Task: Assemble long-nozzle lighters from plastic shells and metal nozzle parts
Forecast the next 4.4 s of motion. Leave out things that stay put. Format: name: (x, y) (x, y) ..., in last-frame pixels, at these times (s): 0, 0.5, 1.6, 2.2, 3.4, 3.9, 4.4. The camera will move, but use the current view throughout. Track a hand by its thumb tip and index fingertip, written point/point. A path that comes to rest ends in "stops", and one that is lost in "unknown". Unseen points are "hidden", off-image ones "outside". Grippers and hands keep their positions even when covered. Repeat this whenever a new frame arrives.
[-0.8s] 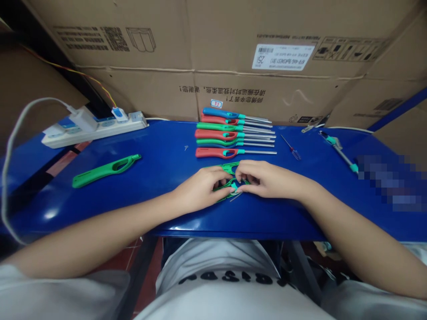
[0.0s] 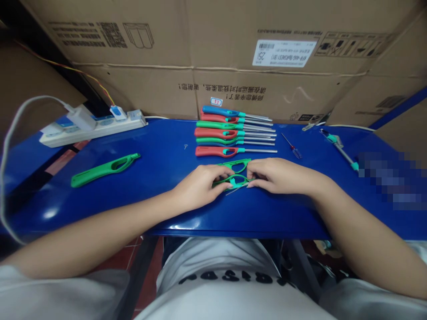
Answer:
metal nozzle part with teal fittings: (342, 151) (342, 151) (342, 151) (342, 151) (342, 151) (336, 146) (333, 143)
left hand: (230, 185)/(235, 176) (230, 179)/(233, 178) (226, 181)/(230, 178) (229, 195)/(235, 191) (228, 194)/(231, 192) (226, 193)/(232, 191) (225, 190)/(230, 189)
right hand: (249, 184)/(251, 183) (251, 183)/(252, 179) (249, 184)/(245, 186) (251, 190)/(244, 189) (266, 162)/(264, 163) unknown

